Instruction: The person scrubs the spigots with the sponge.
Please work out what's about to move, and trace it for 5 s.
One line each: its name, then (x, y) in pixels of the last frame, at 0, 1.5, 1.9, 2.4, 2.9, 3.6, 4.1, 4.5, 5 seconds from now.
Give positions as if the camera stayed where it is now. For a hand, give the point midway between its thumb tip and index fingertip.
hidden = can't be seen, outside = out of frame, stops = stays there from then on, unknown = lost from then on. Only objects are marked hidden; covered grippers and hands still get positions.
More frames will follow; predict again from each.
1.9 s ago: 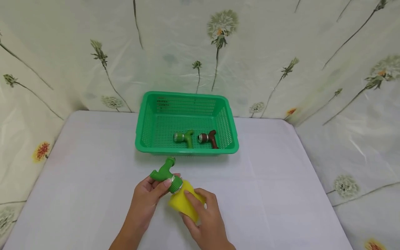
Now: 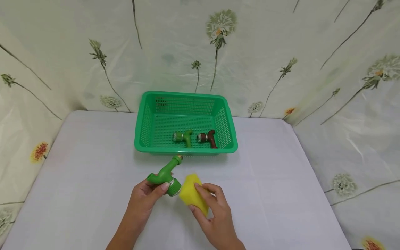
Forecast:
green plastic spigot: (164, 176) (177, 179) (175, 180) (179, 184) (177, 181) (176, 177) (175, 178) (176, 179) (178, 180)
yellow sponge: (193, 194) (194, 190) (189, 195) (193, 199) (196, 196) (199, 190) (195, 191) (192, 194) (206, 187)
left hand: (179, 180) (185, 178) (182, 179) (186, 184) (184, 181) (183, 178) (181, 177) (184, 178) (184, 180)
right hand: (201, 192) (201, 185) (197, 194) (199, 193) (203, 193) (207, 187) (201, 187) (197, 190) (213, 179)

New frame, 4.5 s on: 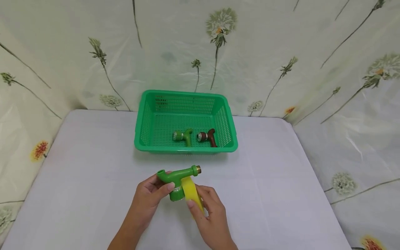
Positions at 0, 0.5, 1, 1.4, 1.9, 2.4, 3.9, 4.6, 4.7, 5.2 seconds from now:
green plastic spigot: (176, 178) (178, 180) (178, 178) (172, 176) (175, 191) (178, 188) (181, 181) (171, 124) (170, 124) (166, 132)
yellow sponge: (192, 193) (206, 186) (196, 193) (195, 201) (189, 185) (205, 184) (220, 177) (225, 187) stops
left hand: (184, 177) (184, 180) (185, 179) (179, 177) (191, 185) (191, 186) (190, 175) (180, 120) (177, 122) (175, 127)
right hand: (197, 189) (212, 179) (202, 188) (203, 195) (197, 187) (208, 184) (224, 179) (230, 188) stops

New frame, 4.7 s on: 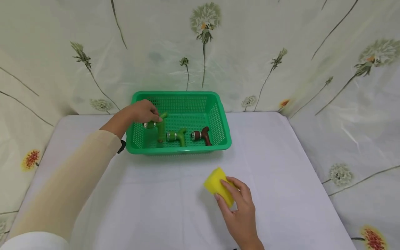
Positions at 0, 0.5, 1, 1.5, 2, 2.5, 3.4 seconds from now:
green plastic spigot: (161, 125) (158, 133) (156, 135) stops
yellow sponge: (219, 186) (218, 188) (217, 189) (217, 188) (220, 189) (229, 187) (222, 190)
left hand: (169, 122) (167, 128) (163, 132) (163, 133) (163, 130) (161, 136) (154, 192)
right hand: (225, 187) (224, 187) (222, 188) (223, 188) (226, 188) (236, 186) (227, 195)

